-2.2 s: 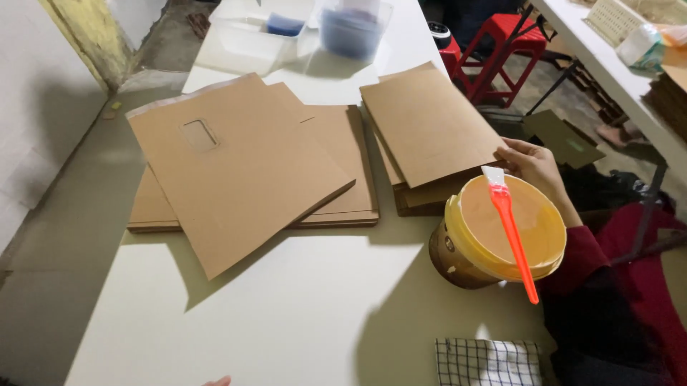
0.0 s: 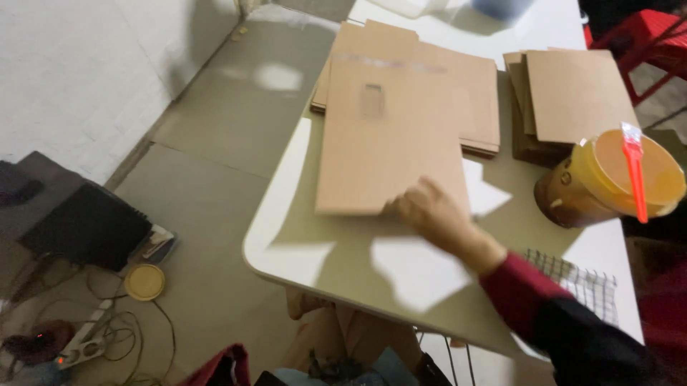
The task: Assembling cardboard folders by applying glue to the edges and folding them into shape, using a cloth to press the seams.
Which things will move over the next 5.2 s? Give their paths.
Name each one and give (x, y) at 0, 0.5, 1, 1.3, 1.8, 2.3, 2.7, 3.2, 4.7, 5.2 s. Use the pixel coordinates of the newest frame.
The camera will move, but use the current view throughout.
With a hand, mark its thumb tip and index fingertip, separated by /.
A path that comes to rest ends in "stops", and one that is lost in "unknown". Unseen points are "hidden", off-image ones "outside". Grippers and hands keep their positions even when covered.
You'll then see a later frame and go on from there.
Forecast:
brown cardboard folder blank with window cutout: (393, 137) (391, 228) (385, 222) (382, 230) (388, 292) (395, 264) (422, 273) (413, 248) (425, 235) (424, 221)
right hand: (412, 209)/(403, 204) (412, 331)/(404, 324) (474, 252)/(453, 229) (462, 278)/(445, 250) (478, 348)/(456, 293) (475, 294)/(480, 283) (473, 282)/(498, 245) (432, 359)/(486, 297) (449, 328)/(436, 312) (443, 319)/(424, 304)

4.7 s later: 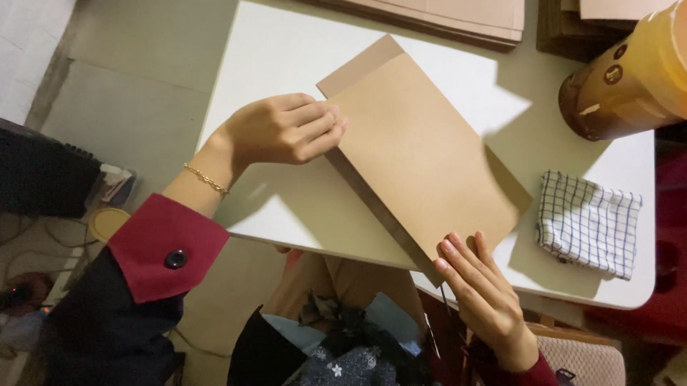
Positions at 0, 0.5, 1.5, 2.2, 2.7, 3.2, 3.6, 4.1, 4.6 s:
brown cardboard folder blank with window cutout: (424, 161) (420, 140) (416, 140) (422, 141) (423, 145) (421, 152) stops
left hand: (340, 118)/(331, 126) (319, 115)/(338, 118) (322, 105)/(316, 107) (314, 119)/(318, 108) (315, 117)/(316, 109) (313, 118)/(314, 114) (315, 117)/(312, 107) (313, 117)/(310, 105) (310, 117)/(306, 107)
right hand: (455, 277)/(438, 260) (445, 262)/(422, 247) (436, 258)/(425, 246) (461, 253)/(467, 248) (471, 254)/(468, 244) (461, 250)/(470, 240) (461, 249)/(465, 240) stops

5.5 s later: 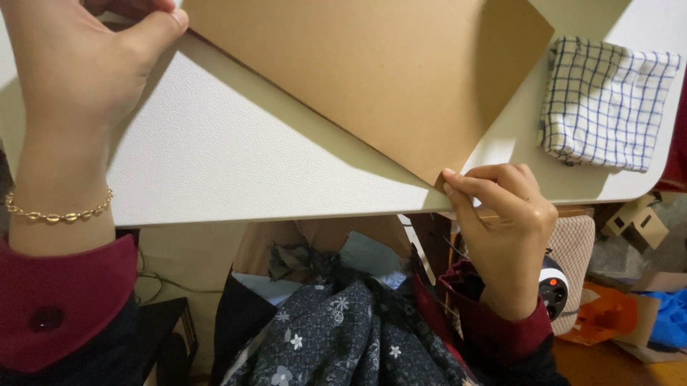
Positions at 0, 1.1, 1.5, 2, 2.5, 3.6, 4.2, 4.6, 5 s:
brown cardboard folder blank with window cutout: (374, 54) (371, 43) (366, 40) (362, 43) (359, 33) (369, 25) (369, 26) (375, 30) (378, 34)
left hand: (181, 8)/outside (173, 15)/(164, 17) (175, 15)/(162, 13) (176, 13)/(163, 13) (174, 8)/(156, 9) (370, 133)/(362, 145) (361, 123)/(375, 119) (348, 125)/(368, 110) (342, 143)/(369, 123)
right hand: (447, 178)/(447, 178) (408, 189)/(412, 165) (411, 175)/(405, 171) (416, 172)/(416, 185) (391, 173)/(401, 164) (400, 152)/(396, 143) (400, 154)/(397, 141) (406, 154)/(400, 141) (407, 148)/(394, 148)

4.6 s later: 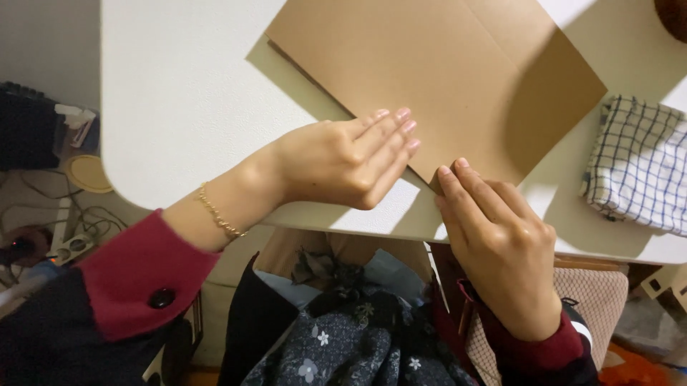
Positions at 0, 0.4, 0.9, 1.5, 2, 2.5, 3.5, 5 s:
brown cardboard folder blank with window cutout: (435, 70) (437, 73) (437, 69) (429, 64) (428, 57) (423, 53) (454, 61) (394, 121)
left hand: (395, 152)/(416, 140) (385, 167)/(415, 152) (393, 197)/(399, 153) (259, 50)/(248, 28) (285, 20)/(268, 27) (273, 27)/(261, 33) outside (389, 277)/(398, 296)
right hand: (446, 187)/(442, 174) (449, 181)/(436, 179) (445, 182)/(432, 183) (436, 179)/(426, 181) (431, 182)/(424, 178) (431, 182)/(424, 179) (439, 213)/(437, 191) (405, 256)/(380, 232)

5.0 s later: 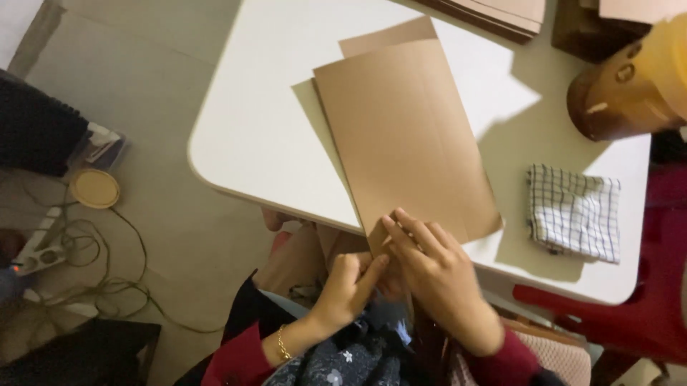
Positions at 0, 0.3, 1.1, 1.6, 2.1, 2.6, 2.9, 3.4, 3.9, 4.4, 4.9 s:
brown cardboard folder blank with window cutout: (406, 145) (402, 146) (405, 147) (405, 151) (407, 151) (398, 175) (394, 172) (392, 161) (391, 164) (392, 152) (392, 152)
white checkered cloth: (574, 212) (574, 212) (574, 212) (574, 212) (574, 212) (574, 212) (574, 212) (574, 212) (574, 212) (557, 208) (547, 243)
left hand: (390, 256)/(393, 284) (378, 252)/(392, 277) (372, 250)/(376, 281) (370, 248)/(373, 281) (366, 250)/(372, 281) (338, 261)/(345, 291) (337, 260)/(346, 288) (337, 251)/(343, 285) (333, 253)/(338, 286) (312, 269)/(333, 285) (401, 310)/(422, 319)
right hand: (403, 245)/(387, 221) (361, 171)/(338, 149) (309, 72)/(313, 68) (306, 79)/(312, 71) (311, 81)/(322, 59) (327, 100)/(334, 90) (325, 163)/(315, 136) (311, 159)/(305, 116) (321, 96)/(304, 74) (522, 212)/(565, 164) (567, 256)/(570, 237)

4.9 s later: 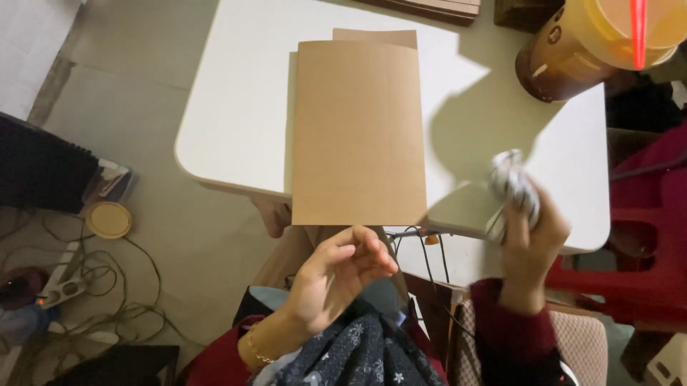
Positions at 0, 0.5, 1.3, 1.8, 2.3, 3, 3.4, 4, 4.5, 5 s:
brown cardboard folder blank with window cutout: (359, 131) (359, 131) (357, 124) (357, 127) (357, 123) (372, 129) (374, 132) (377, 137) (371, 135) (376, 156)
white checkered cloth: (511, 193) (458, 253) (449, 209) (328, 133) (326, 67) (353, 136) (349, 53) (352, 59) (353, 136) (442, 143)
left hand: (356, 248)/(375, 252) (440, 310)/(460, 266) (340, 203)/(364, 210) (332, 197)/(351, 200) (333, 201)/(334, 216) (340, 201)/(354, 194) (345, 204)/(363, 221) (346, 205)/(365, 227) (353, 202)/(360, 225) (342, 220)/(330, 250)
right hand: (512, 190)/(515, 174) (482, 253)/(487, 233) (453, 223)/(458, 205) (327, 153)/(274, 140) (320, 103)/(280, 74) (351, 160)/(302, 141) (338, 70)/(307, 44) (347, 76)/(310, 58) (354, 169)/(301, 141) (430, 187)/(408, 137)

